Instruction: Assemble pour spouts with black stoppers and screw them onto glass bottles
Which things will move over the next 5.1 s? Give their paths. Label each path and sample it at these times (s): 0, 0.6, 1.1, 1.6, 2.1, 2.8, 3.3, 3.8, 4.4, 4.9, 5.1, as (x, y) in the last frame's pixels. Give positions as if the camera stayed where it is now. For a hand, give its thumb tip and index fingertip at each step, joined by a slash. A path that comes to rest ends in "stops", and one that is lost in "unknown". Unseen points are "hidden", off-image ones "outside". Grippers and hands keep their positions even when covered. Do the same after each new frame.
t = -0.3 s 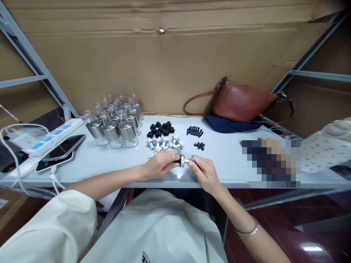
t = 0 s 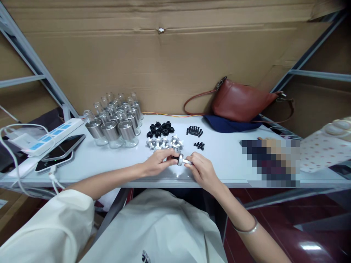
silver pour spout: (183, 161) (184, 161) (191, 159) (189, 161) (188, 161) (181, 163) (184, 155) (182, 153) (185, 157) stops
black ribbed stopper: (177, 159) (179, 161) (186, 160) (185, 162) (184, 162) (181, 168) (183, 160) (181, 160) (182, 164) stops
black spout cap with strap: (200, 134) (200, 134) (200, 134) (200, 134) (200, 134) (200, 134) (200, 134) (200, 134) (201, 133) (209, 127) (208, 140)
left hand: (178, 161)/(178, 161) (179, 165)/(179, 166) (178, 164)/(185, 157) (180, 164)/(182, 161) (181, 167)/(180, 162) (178, 174)/(172, 164) (182, 168)/(180, 155) (181, 165)/(181, 155) (182, 168)/(190, 160) stops
right hand: (186, 164)/(183, 165) (187, 162)/(195, 172) (192, 155)/(192, 167) (192, 153)/(193, 159) (186, 163)/(183, 158) (185, 174)/(181, 166) (185, 166)/(188, 159) (193, 158)/(187, 153) (202, 132)/(203, 131) (213, 125)/(212, 126) (210, 137)/(210, 137)

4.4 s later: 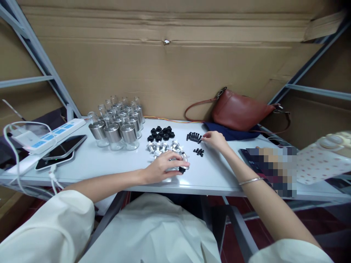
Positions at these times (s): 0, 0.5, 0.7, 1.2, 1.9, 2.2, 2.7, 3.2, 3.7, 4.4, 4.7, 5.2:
silver pour spout: (185, 162) (184, 161) (184, 162) (187, 163) (188, 169) (188, 170) (189, 169) (188, 166) stops
black spout cap with strap: (201, 140) (210, 135) (208, 147) (196, 161) (192, 163) (193, 163) (194, 163) (191, 161) stops
left hand: (182, 173)/(189, 166) (181, 172)/(189, 166) (182, 174)/(190, 166) (182, 173)/(190, 169) (183, 179)/(189, 174) (183, 180)/(190, 175) (182, 179)/(192, 175) (182, 178)/(191, 170) stops
right hand: (203, 139)/(203, 138) (213, 133)/(212, 133) (210, 144)/(210, 144) (195, 156)/(194, 156) (192, 161)/(189, 161) (192, 160)/(189, 159) (192, 160)/(191, 160) (192, 168)/(189, 160) (190, 168)/(187, 159) (198, 160)/(195, 159) (198, 160)/(196, 159) (195, 162)/(193, 161)

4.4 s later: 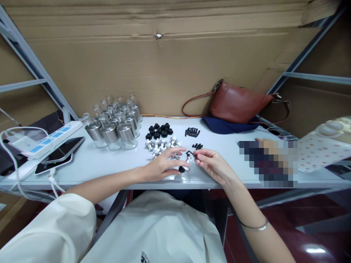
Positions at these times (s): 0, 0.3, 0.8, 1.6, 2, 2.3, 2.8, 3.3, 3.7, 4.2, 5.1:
silver pour spout: (186, 162) (186, 162) (185, 161) (182, 158) (181, 157) (178, 152) (180, 155) (179, 159) (179, 159) (184, 156) (207, 148)
black ribbed stopper: (182, 169) (181, 168) (182, 168) (180, 165) (180, 165) (179, 158) (180, 160) (179, 164) (179, 164) (185, 161) (207, 154)
black spout cap with strap: (190, 153) (190, 152) (189, 154) (184, 151) (184, 151) (178, 146) (180, 146) (179, 152) (178, 151) (185, 147) (207, 138)
left hand: (181, 173)/(188, 167) (181, 172)/(189, 166) (181, 174)/(188, 165) (179, 170)/(183, 160) (179, 170)/(183, 159) (179, 166)/(183, 152) (177, 163)/(186, 153) (175, 166)/(183, 157) (176, 168)/(183, 158) (165, 147)/(169, 142) (121, 113)/(119, 110)
right hand: (196, 155)/(193, 154) (196, 155)/(194, 154) (193, 157)/(191, 156) (184, 165)/(184, 152) (184, 164)/(184, 154) (182, 165)/(182, 152) (184, 164)/(182, 155) (183, 167)/(181, 159) (183, 169)/(181, 160) (187, 162)/(181, 158) (205, 155)/(203, 148)

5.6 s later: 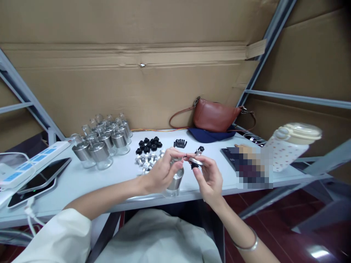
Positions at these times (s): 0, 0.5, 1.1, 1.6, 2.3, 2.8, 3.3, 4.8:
silver pour spout: (196, 159) (184, 145) (175, 151) (175, 154) (174, 156) (106, 136) (110, 133) (111, 132)
black ribbed stopper: (195, 166) (182, 153) (175, 157) hidden hidden hidden hidden hidden
black spout cap with strap: (200, 150) (188, 137) (175, 140) (177, 143) (176, 150) (100, 127) (108, 126) (108, 127)
glass bottle with steel sleeve: (175, 178) (173, 175) (174, 178) (173, 179) (172, 179) (120, 161) (118, 151) (118, 150)
left hand: (178, 163)/(183, 158) (184, 166)/(177, 145) (185, 167)/(174, 147) (185, 168)/(175, 150) (181, 166)/(173, 157) (118, 144)/(105, 140) (117, 138)/(108, 132) (171, 182)/(167, 169)
right hand: (193, 169)/(195, 159) (179, 166)/(183, 143) (172, 162)/(170, 151) (174, 163)/(172, 153) (173, 160)/(171, 159) (190, 176)/(187, 165) (173, 182)/(177, 188) (170, 174)/(169, 174)

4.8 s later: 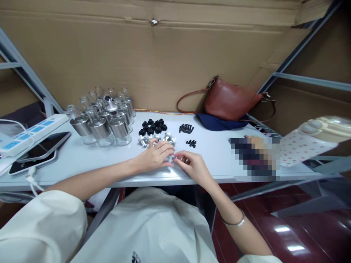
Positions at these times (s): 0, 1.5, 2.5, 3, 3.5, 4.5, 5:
silver pour spout: (171, 158) (176, 156) (180, 156) stops
small black spout tip: (194, 146) (196, 145) (192, 150) (188, 153) stops
left hand: (175, 166)/(172, 153) (178, 168)/(181, 159) (179, 168)/(184, 162) stops
right hand: (174, 158)/(173, 158) (201, 147)/(195, 146) (193, 152)/(189, 149) (188, 154)/(183, 149) (189, 153)/(179, 151) (189, 149)/(182, 150) (190, 153)/(184, 153)

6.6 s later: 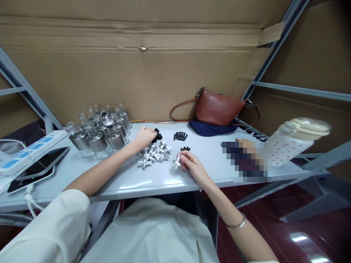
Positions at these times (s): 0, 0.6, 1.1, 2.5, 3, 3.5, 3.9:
black ribbed stopper: (154, 139) (161, 148) (169, 160) (165, 158) (166, 157) (165, 159) (166, 162)
left hand: (152, 135)/(153, 139) (156, 133)/(155, 136) (162, 160)/(159, 161) (162, 160)/(157, 158) (164, 160)/(162, 154) (166, 164)/(165, 157) (166, 165)/(167, 161)
right hand: (179, 155)/(178, 157) (178, 156)/(177, 157) (183, 153)/(184, 155) (177, 164)/(179, 161) (177, 163)/(177, 161) (177, 165)/(175, 164) (175, 164)/(174, 164)

